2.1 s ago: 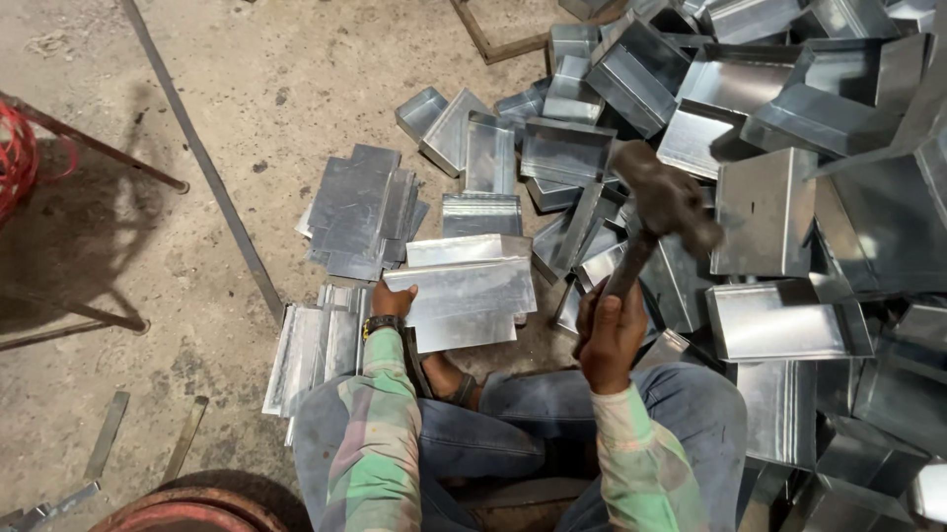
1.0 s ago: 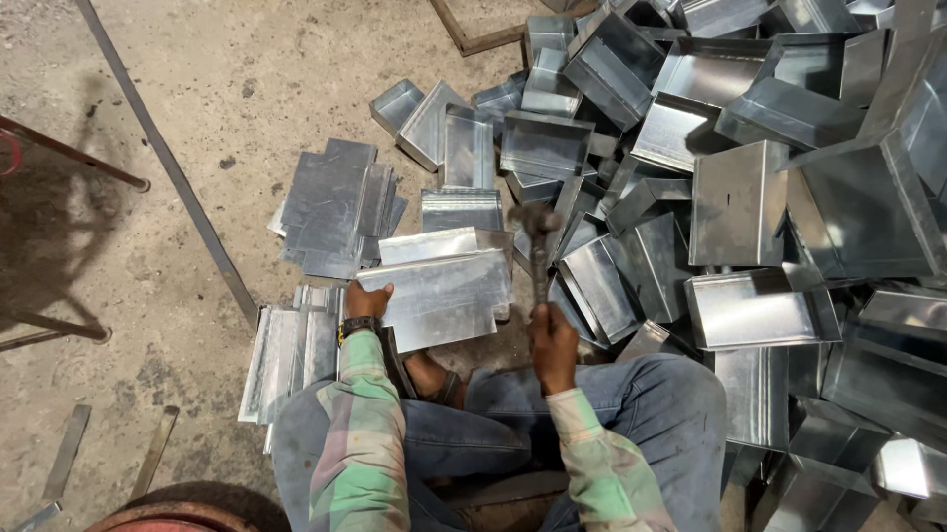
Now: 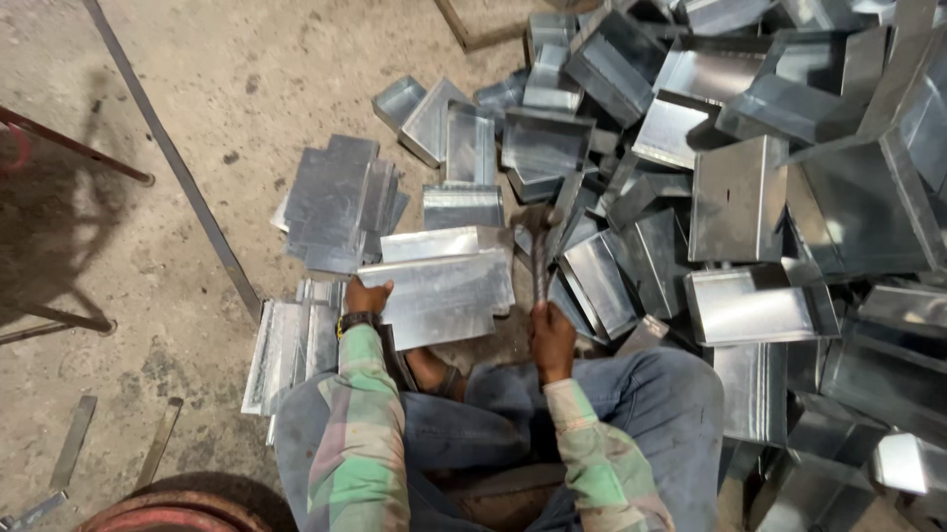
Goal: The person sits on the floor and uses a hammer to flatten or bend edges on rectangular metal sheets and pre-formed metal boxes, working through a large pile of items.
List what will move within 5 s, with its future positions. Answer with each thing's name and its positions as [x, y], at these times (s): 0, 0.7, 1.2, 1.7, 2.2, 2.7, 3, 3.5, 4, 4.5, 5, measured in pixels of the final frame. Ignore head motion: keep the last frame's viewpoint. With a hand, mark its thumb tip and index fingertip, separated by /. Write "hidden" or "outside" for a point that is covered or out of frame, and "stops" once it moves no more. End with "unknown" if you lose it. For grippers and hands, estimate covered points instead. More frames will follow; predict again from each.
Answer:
hammer: [539, 259] [536, 261] [515, 275] [539, 276] [526, 277] [515, 271] [550, 251] [531, 254] [557, 257] [517, 268] [535, 256]
notched metal sheet: [441, 293] [458, 295] [453, 296] [458, 301] [454, 299] [449, 291] [452, 292] [443, 288] [445, 289] [441, 282] [470, 260]
left hand: [393, 285]/[370, 282] [413, 288]/[387, 285] [411, 285]/[386, 281] [411, 291]/[381, 288] [409, 289]/[383, 286] [409, 281]/[382, 276] [403, 278]/[379, 274] [395, 277]/[377, 272] [397, 278]/[369, 273] [395, 275]/[362, 271] [460, 312]/[451, 325]
right hand: [541, 305]/[534, 324] [539, 306]/[529, 322] [523, 317]/[522, 327] [528, 318]/[533, 324] [529, 316]/[535, 319] [526, 315]/[533, 312] [544, 306]/[545, 306] [534, 300]/[539, 295] [548, 306]/[548, 306] [529, 308]/[530, 310] [540, 304]/[533, 315]

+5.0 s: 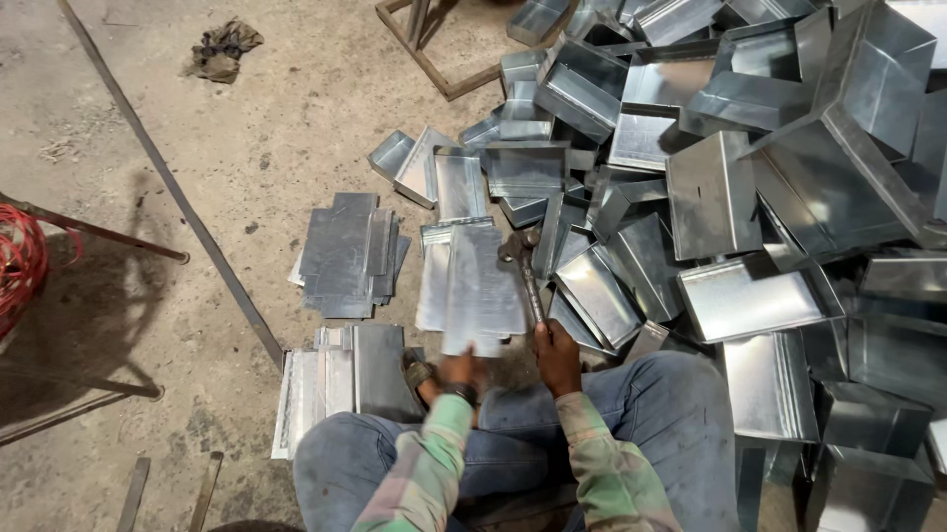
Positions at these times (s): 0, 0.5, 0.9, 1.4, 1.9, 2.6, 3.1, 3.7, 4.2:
hammer: [528, 278] [544, 269] [563, 276] [524, 301] [526, 270] [552, 263] [529, 300] [616, 337] [603, 267]
notched metal sheet: [473, 288] [498, 296] [454, 303] [426, 302] [422, 293] [429, 291] stops
left hand: [470, 341]/[463, 355] [492, 289]/[472, 246] [429, 302]/[380, 300] [393, 316]/[357, 329] [390, 314]/[364, 329] [398, 315]/[368, 326] [396, 306]/[367, 320] stops
right hand: [539, 325]/[534, 336] [551, 320]/[542, 331] [564, 318]/[555, 326] [536, 338]/[538, 349] [529, 322]/[531, 339] [549, 333]/[545, 349] [517, 348]/[520, 350] [543, 353]/[539, 345] [568, 345]/[556, 345]

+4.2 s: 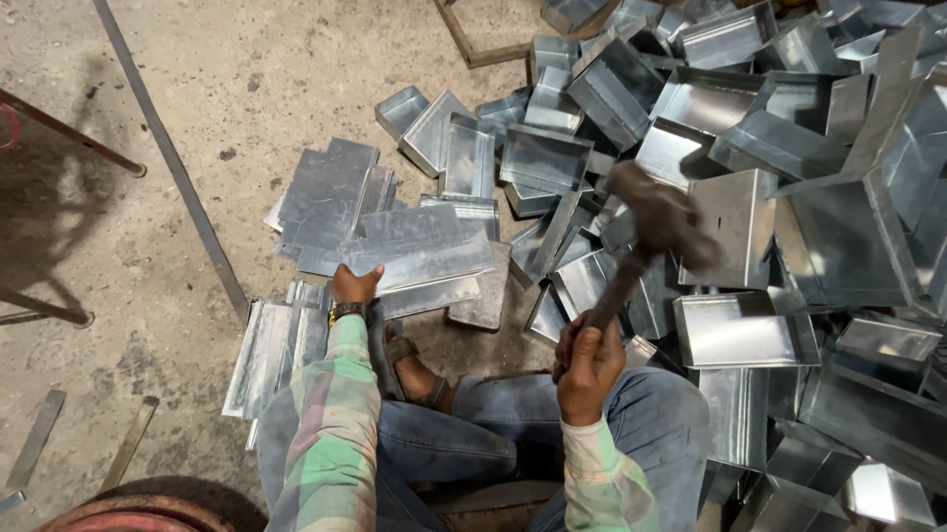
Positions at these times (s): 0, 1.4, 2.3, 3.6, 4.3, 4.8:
hammer: [636, 263] [745, 292] [613, 316] [601, 293] [490, 297] [496, 288]
right hand: [591, 330]/[573, 329] [638, 345]/[615, 317] [546, 339]/[542, 326] [547, 331]/[538, 332] [506, 335]/[507, 340] [514, 333]/[518, 337]

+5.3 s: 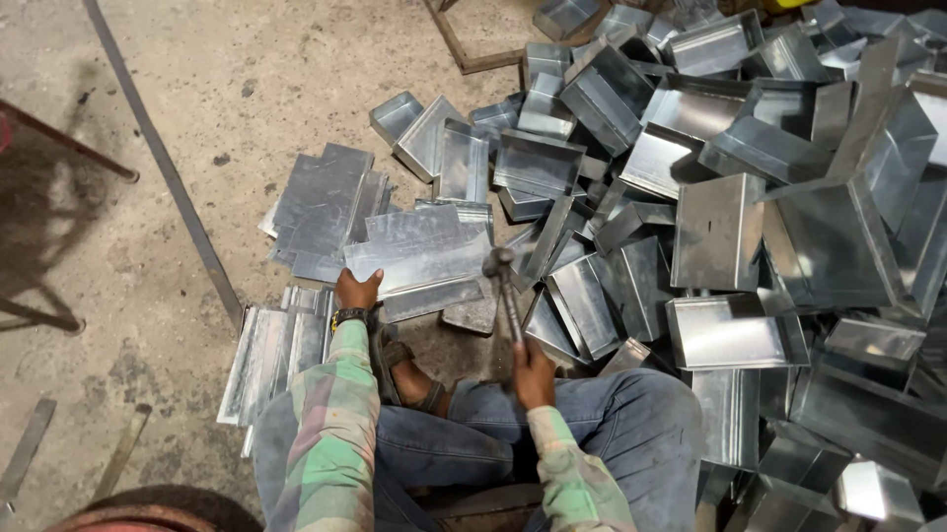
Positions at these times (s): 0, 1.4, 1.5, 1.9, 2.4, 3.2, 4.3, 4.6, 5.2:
hammer: [507, 299] [504, 304] [505, 303] [503, 298] [505, 294] [541, 287] [506, 296] [515, 291] [672, 326]
notched metal sheet: [420, 260] [338, 222] [335, 219] [325, 223] stops
notched metal sheet: hidden [369, 345] [369, 345] [369, 345] [366, 339] [451, 286] [437, 279] [422, 274] [417, 270]
left hand: [384, 270]/[354, 273] [301, 256]/[284, 268] [296, 251]/[274, 266] [312, 277]/[291, 282] [332, 310]/[321, 311] [493, 340]/[497, 327] [406, 285]/[375, 276] [387, 282]/[345, 284] [385, 282]/[347, 286]
right hand: [519, 341]/[521, 337] [516, 346]/[517, 347] [515, 346]/[516, 346] [512, 341]/[515, 343] [515, 335]/[513, 341] [544, 340]/[535, 346] [508, 339]/[501, 352] [518, 336]/[511, 352] [583, 351]/[569, 336]

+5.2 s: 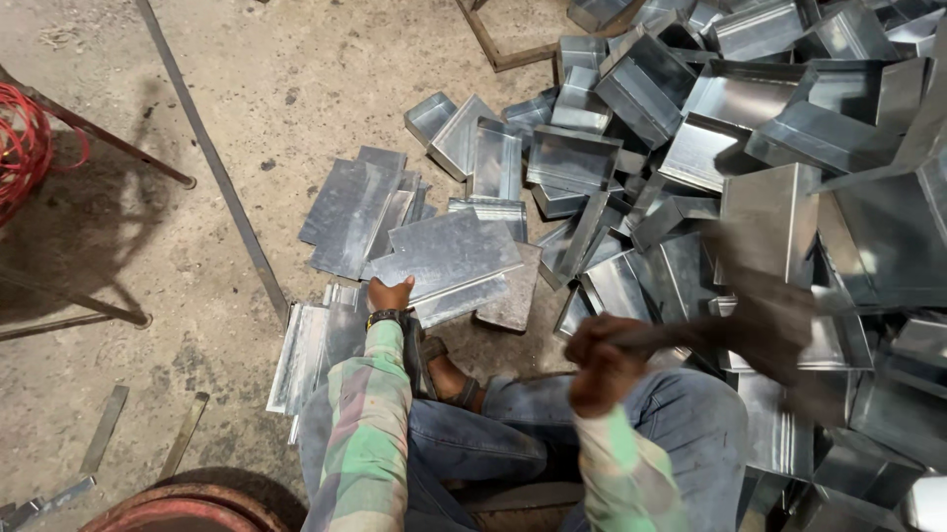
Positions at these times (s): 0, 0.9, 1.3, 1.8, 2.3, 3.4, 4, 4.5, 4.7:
hammer: [703, 331] [566, 284] [662, 241] [553, 285] [624, 275] [642, 252] [550, 279] [573, 277] [544, 271]
left hand: [414, 277]/[378, 280] [415, 274]/[381, 279] [413, 273]/[382, 278] [414, 268]/[382, 271] [418, 272]/[388, 279] [422, 267]/[390, 269] stops
right hand: [606, 354]/[593, 337] [549, 327]/[551, 336] [624, 323]/[601, 325] [552, 329]/[551, 339] [583, 334]/[568, 338] [612, 331]/[595, 336] [550, 331]/[546, 341] [553, 329]/[552, 326] [553, 330]/[551, 339]

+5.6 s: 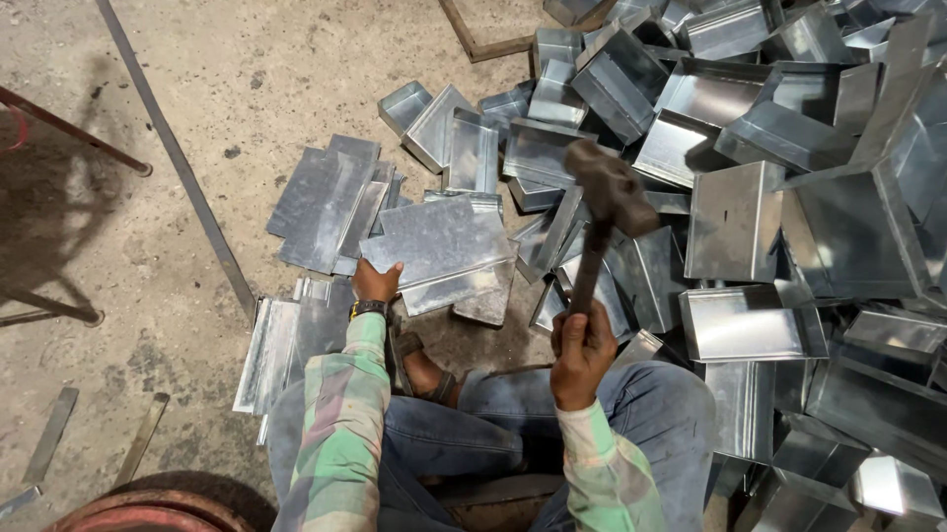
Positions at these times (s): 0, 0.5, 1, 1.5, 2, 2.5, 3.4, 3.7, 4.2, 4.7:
hammer: [596, 239] [557, 249] [528, 276] [511, 285] [521, 285] [509, 287] [501, 290] [515, 277] [528, 275] [557, 266]
notched metal sheet: [438, 254] [435, 254] [429, 250] [429, 257] [429, 256] [426, 252] [425, 251] [426, 254] [427, 255] [453, 265]
left hand: [402, 262]/[369, 261] [399, 261]/[369, 261] [397, 261]/[367, 259] [396, 260]/[363, 259] [396, 265]/[365, 266] [393, 260]/[361, 260] [393, 259]/[359, 260] [392, 259]/[360, 258] [392, 264]/[357, 266] [468, 327]/[465, 323]
right hand: [577, 317]/[564, 309] [557, 316]/[542, 324] [531, 329]/[527, 335] [523, 335]/[524, 329] [529, 327]/[531, 324] [516, 332]/[524, 330] [510, 334]/[518, 330] [525, 335]/[529, 326] [531, 330]/[538, 319] [555, 320]/[545, 314]

